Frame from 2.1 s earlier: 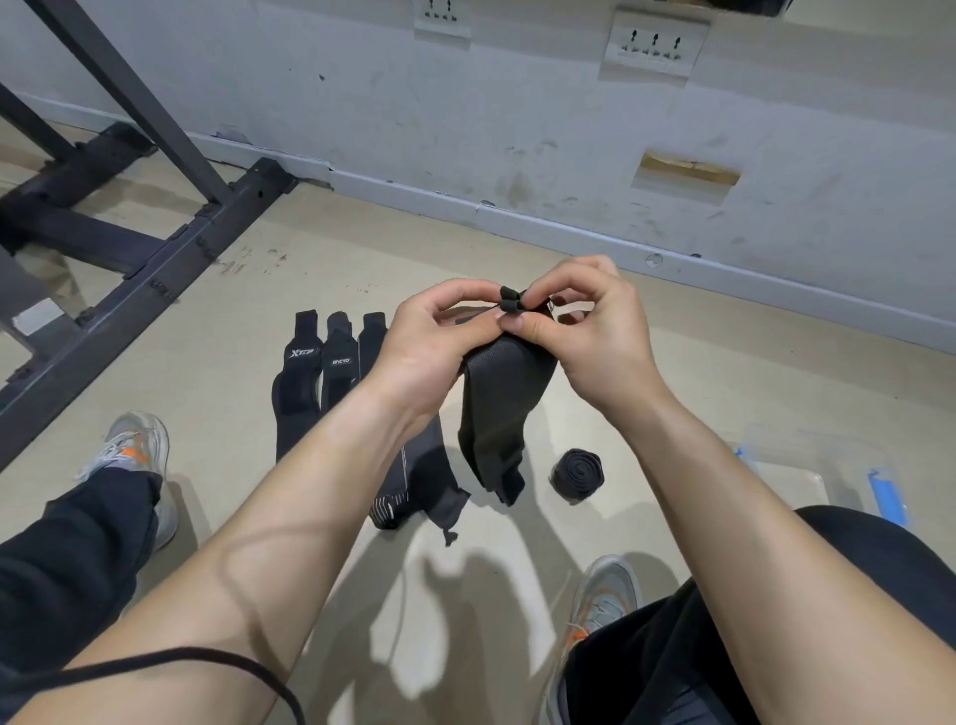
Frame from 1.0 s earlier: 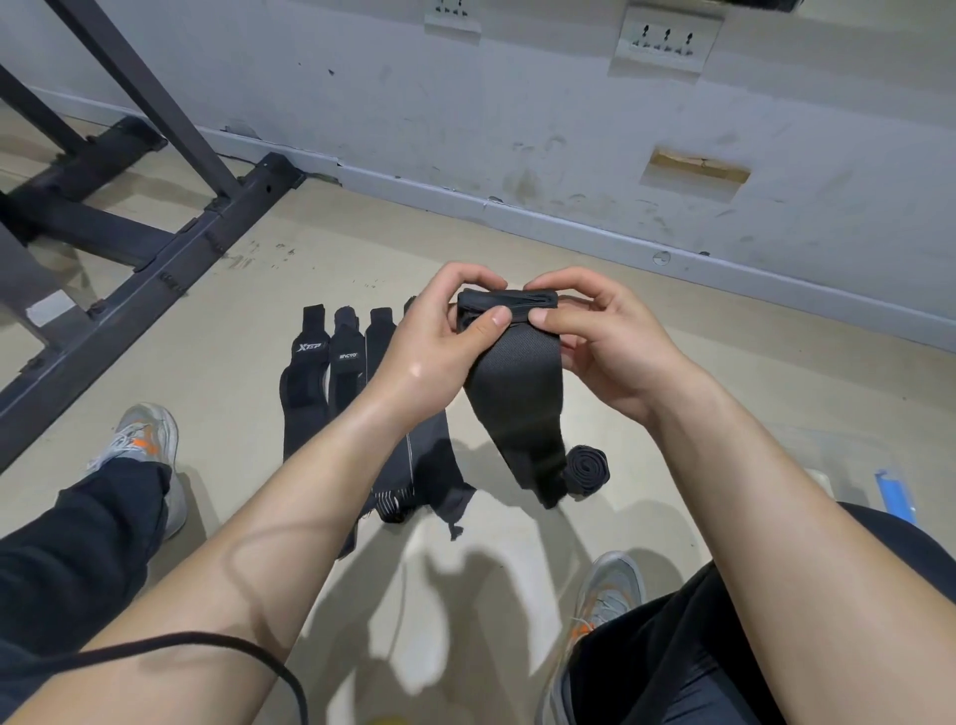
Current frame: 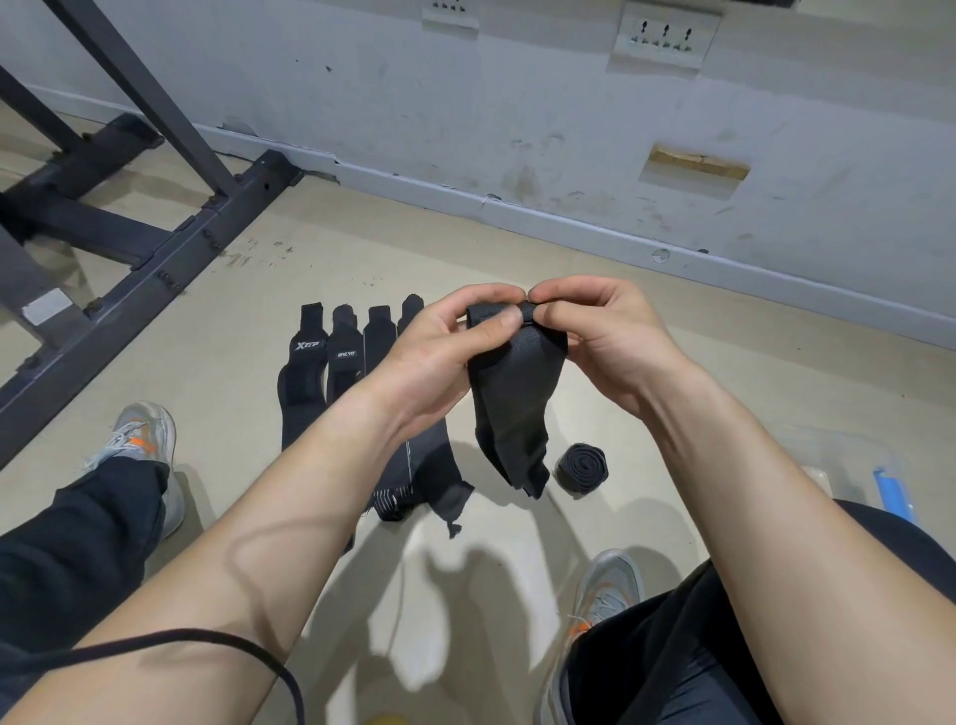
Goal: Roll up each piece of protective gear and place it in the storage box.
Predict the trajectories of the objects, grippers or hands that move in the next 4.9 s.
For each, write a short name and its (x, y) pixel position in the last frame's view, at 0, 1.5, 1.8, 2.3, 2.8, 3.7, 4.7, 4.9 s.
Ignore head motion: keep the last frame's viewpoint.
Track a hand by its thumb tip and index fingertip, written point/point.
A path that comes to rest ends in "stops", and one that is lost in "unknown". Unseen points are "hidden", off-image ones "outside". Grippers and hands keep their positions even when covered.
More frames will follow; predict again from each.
black wrist wrap with yellow logo: (517, 377) (488, 379) (513, 370) (515, 384) (500, 381) (512, 372) (511, 388) (494, 389)
left hand: (517, 317)/(522, 301) (500, 313)/(499, 287) (502, 333)/(503, 293) (523, 342)/(502, 316) (498, 330)/(493, 312) (517, 325)/(506, 293) (501, 283)/(506, 311) (496, 312)/(495, 297)
right hand: (525, 317)/(528, 302) (508, 319)/(499, 312) (529, 290)/(498, 315) (533, 292)/(527, 318) (528, 281)/(519, 313) (524, 286)/(505, 308) (513, 313)/(511, 309) (510, 300)/(508, 300)

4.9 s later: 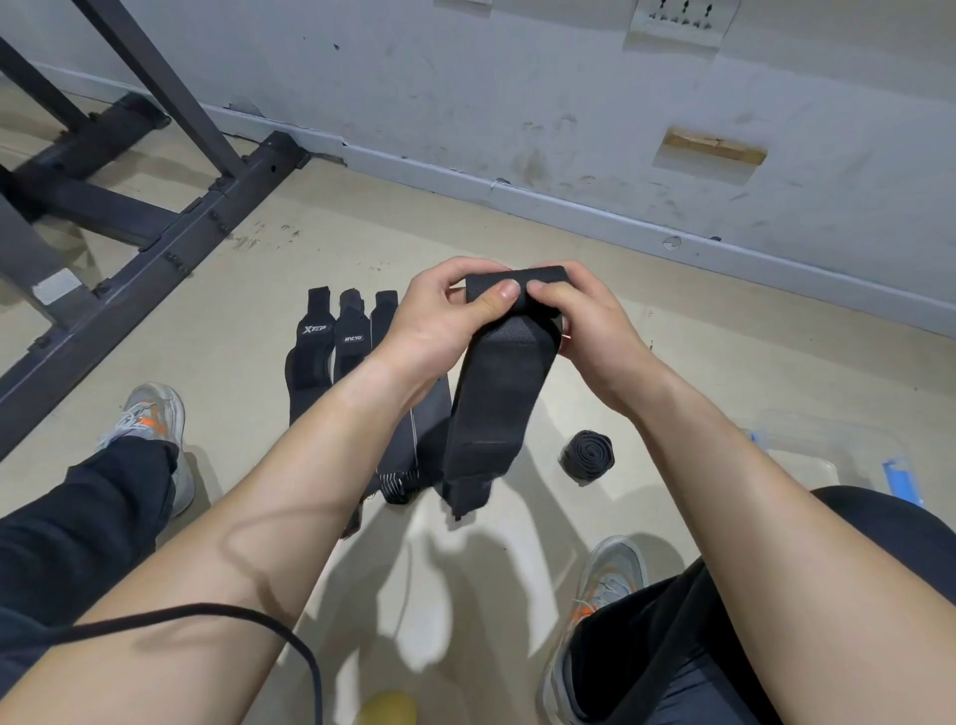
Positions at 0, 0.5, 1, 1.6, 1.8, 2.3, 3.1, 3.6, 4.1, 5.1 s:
black wrist wrap with yellow logo: (505, 371) (524, 354) (524, 371) (512, 371) (523, 369) (516, 356) (520, 359) (511, 346) (511, 334) (495, 353)
left hand: (508, 293)/(507, 278) (514, 283)/(520, 292) (512, 310)/(505, 273) (510, 298)/(498, 282) (518, 309)/(503, 278) (515, 297)/(497, 280) (517, 302)/(500, 284) (507, 291)/(493, 275) (506, 281)/(519, 290) (507, 327)/(484, 296)
right hand: (523, 280)/(520, 281) (527, 278)/(532, 271) (534, 264)/(508, 285) (526, 272)/(502, 293) (529, 264)/(510, 289) (524, 271)/(518, 279) (531, 269)/(512, 283) (521, 293)/(520, 267) (517, 295)/(518, 281) (506, 288)/(502, 311)

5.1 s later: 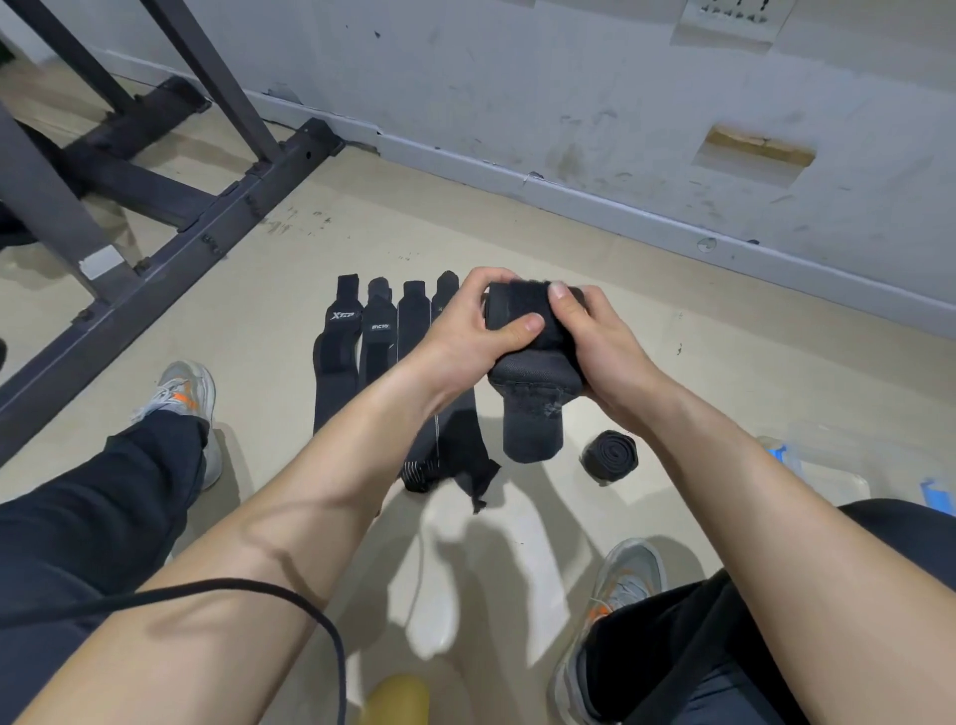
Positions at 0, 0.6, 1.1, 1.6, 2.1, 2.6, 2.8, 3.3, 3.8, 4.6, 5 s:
black wrist wrap with yellow logo: (533, 347) (536, 321) (494, 291) (498, 290) (513, 317) (548, 351) (558, 347) (568, 345) (571, 355) (511, 307) (552, 327)
left hand: (548, 321)/(524, 288) (535, 305)/(527, 281) (483, 271)/(477, 269) (492, 285)/(471, 263) (512, 311)/(497, 280) (529, 346)/(555, 310) (547, 323)/(562, 312) (580, 367)/(567, 320) (575, 380)/(569, 318) (517, 295)/(502, 285) (541, 310)/(549, 295)
right hand: (550, 281)/(542, 305) (558, 277)/(527, 299) (524, 329)/(549, 317) (540, 318)/(526, 316) (553, 312)/(531, 313) (555, 306)/(564, 303) (560, 295)/(575, 298) (566, 296)/(582, 302) (570, 324)/(571, 310) (538, 333)/(537, 320) (554, 310)/(565, 300)

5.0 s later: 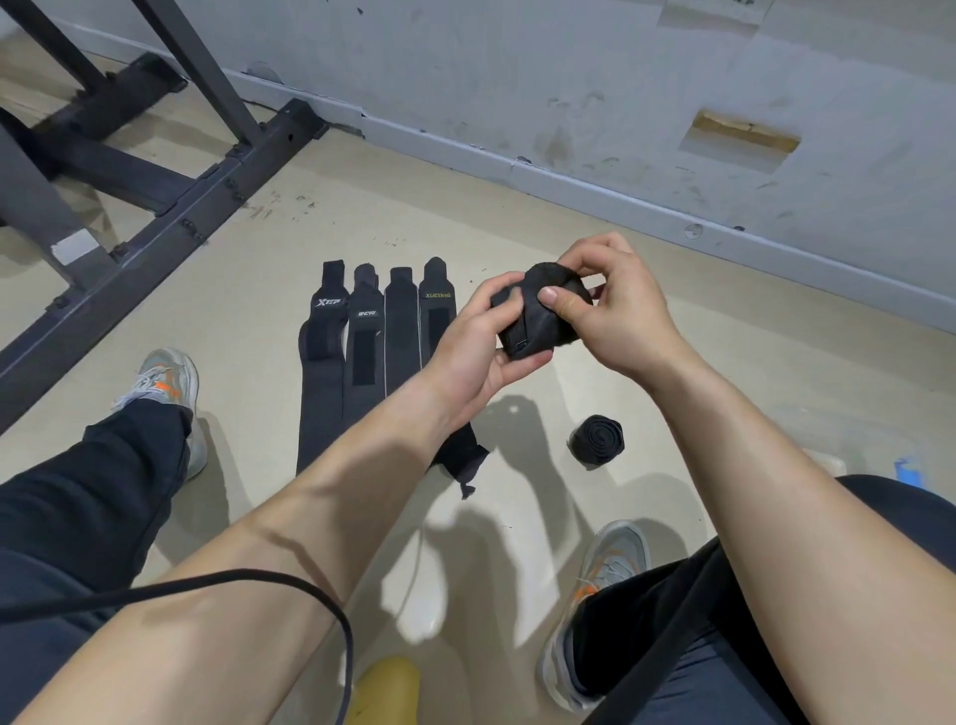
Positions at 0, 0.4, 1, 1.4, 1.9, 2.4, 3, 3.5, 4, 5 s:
black wrist wrap with yellow logo: (538, 309) (543, 307) (568, 336) (557, 385) (575, 463) stops
black wrist wrap with yellow logo: (438, 329) (438, 329) (438, 329) (438, 329) (438, 329) (438, 329) (434, 362) (434, 348) (442, 372) (543, 299)
left hand: (527, 292)/(534, 276) (549, 282)/(540, 278) (563, 295)/(566, 314) (536, 347)/(544, 381) (551, 465)/(570, 457) (545, 455)/(549, 452) (438, 461)/(429, 445) (448, 446)/(437, 454) (448, 423)/(424, 412) (518, 209)/(524, 222)
right hand: (540, 292)/(550, 281) (548, 274)/(548, 260) (578, 288)/(566, 324) (551, 386)/(568, 372) (559, 453)/(585, 467) (585, 474)/(591, 496) (476, 452)/(475, 434) (460, 442)/(468, 443) (474, 416)/(482, 423) (602, 256)/(623, 243)

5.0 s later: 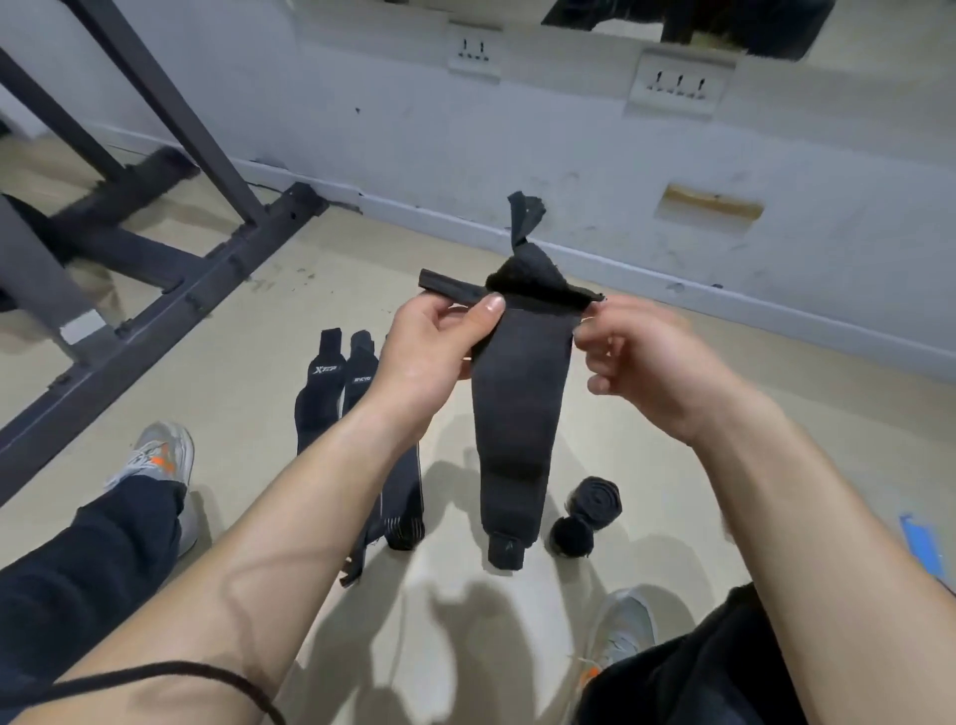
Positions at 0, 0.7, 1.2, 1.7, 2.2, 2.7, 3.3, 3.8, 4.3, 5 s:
black wrist wrap with yellow logo: (520, 381) (552, 379) (545, 388) (533, 373) (543, 385) (516, 383) (533, 413) (510, 391) (518, 397) (521, 408)
left hand: (492, 300)/(499, 310) (534, 270)/(540, 252) (540, 316)/(518, 308) (492, 291)/(491, 284) (504, 300)/(510, 290) (508, 304)/(504, 291) (508, 328)/(519, 322) (517, 332)/(494, 300) (495, 333)/(494, 313) (512, 309)/(507, 316)
right hand: (571, 341)/(588, 332) (585, 281)/(572, 236) (559, 297)/(557, 292) (552, 304)/(569, 290) (549, 310)/(566, 290) (534, 313)/(550, 300) (541, 325)/(545, 311) (553, 286)/(529, 290) (529, 311)/(525, 302) (516, 311)/(511, 307)

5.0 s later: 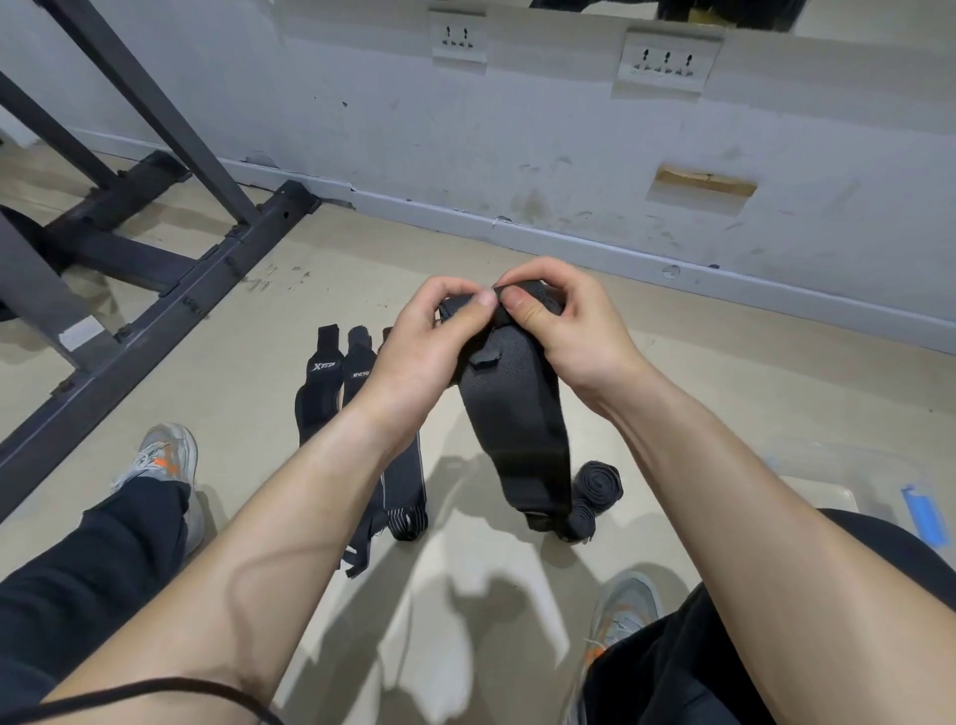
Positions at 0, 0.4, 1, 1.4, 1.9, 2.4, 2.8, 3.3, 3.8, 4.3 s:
black wrist wrap with yellow logo: (512, 392) (483, 383) (502, 384) (474, 372) (488, 382) (499, 371) (485, 387) (483, 376) (478, 391) (477, 391)
left hand: (496, 291)/(492, 299) (481, 319)/(480, 292) (480, 308)/(481, 304) (475, 324)/(470, 296) (488, 309)/(487, 305) (479, 290)/(464, 302) (470, 291)/(472, 299) (481, 311)/(467, 295) (469, 310)/(463, 296) (462, 285)/(475, 310)
right hand: (502, 293)/(496, 290) (490, 315)/(502, 287) (490, 317)/(495, 294) (494, 285)/(481, 314) (501, 294)/(498, 294) (507, 292)/(503, 286) (487, 310)/(489, 281) (498, 295)/(495, 293) (486, 276)/(474, 309) (478, 308)/(482, 296)

